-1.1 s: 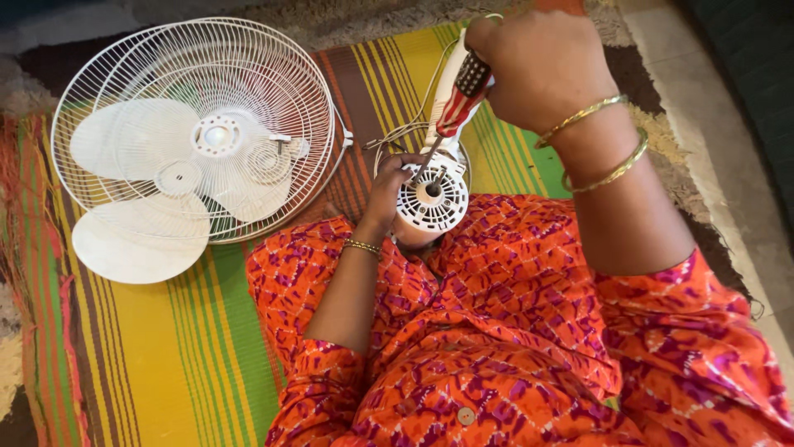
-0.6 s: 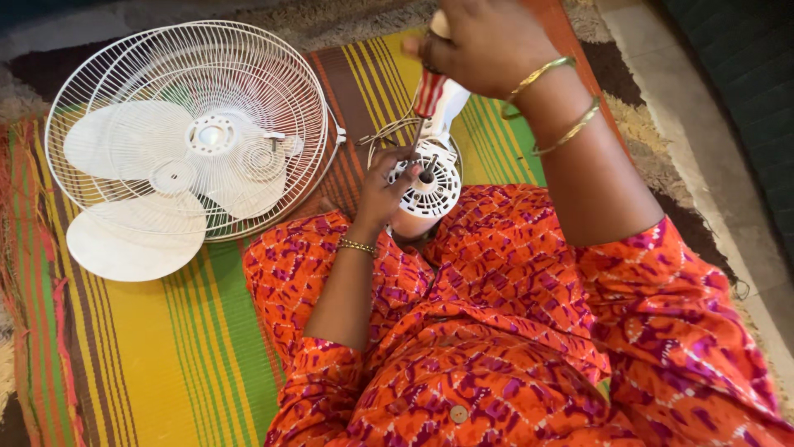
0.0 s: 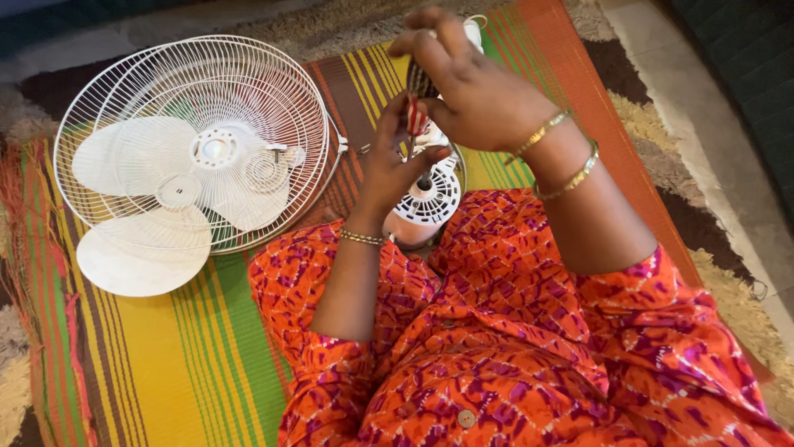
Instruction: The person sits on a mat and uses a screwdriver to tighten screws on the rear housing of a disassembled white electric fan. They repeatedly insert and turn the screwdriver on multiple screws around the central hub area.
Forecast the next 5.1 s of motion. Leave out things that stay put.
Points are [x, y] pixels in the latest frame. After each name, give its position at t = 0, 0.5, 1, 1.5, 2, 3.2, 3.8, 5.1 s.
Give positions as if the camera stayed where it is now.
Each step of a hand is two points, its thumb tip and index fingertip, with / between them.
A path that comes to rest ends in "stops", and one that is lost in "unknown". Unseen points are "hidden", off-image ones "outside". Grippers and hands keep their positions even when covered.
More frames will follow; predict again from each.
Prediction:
screwdriver with stars-and-stripes handle: [417, 112] [438, 145] [429, 110] [431, 108] [439, 104] [430, 103] [447, 107] [431, 124]
left hand: [443, 150]/[416, 101] [463, 162]/[453, 125] [439, 136]/[416, 95] [438, 136]/[420, 94] [449, 135]/[413, 69] [431, 119]/[409, 73] [434, 124]/[432, 80] [405, 123]/[440, 137]
right hand: [421, 103]/[402, 51] [422, 119]/[414, 96] [418, 117]/[414, 54] [415, 125]/[422, 58] [422, 112]/[441, 43] [449, 107]/[452, 33] [450, 82]/[455, 40] [415, 79]/[420, 65]

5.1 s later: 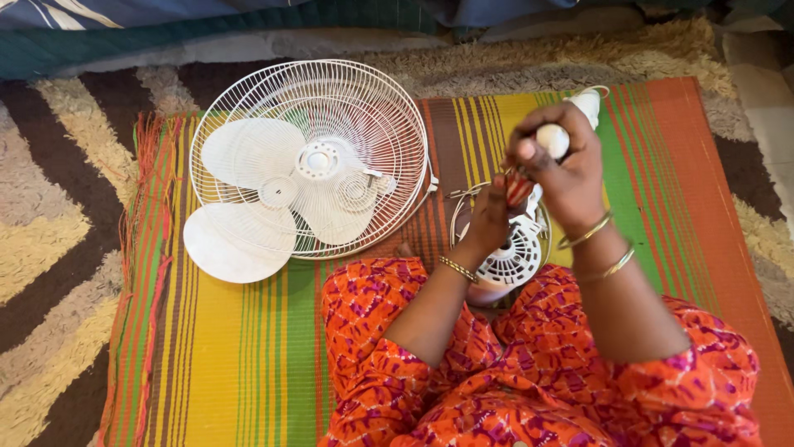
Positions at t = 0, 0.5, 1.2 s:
screwdriver with stars-and-stripes handle: [524, 184] [515, 173] [512, 168]
left hand: [496, 176]/[526, 195] [491, 172]/[508, 191] [473, 189]/[503, 197]
right hand: [525, 144]/[530, 130] [560, 94]/[519, 145] [564, 124]/[506, 126]

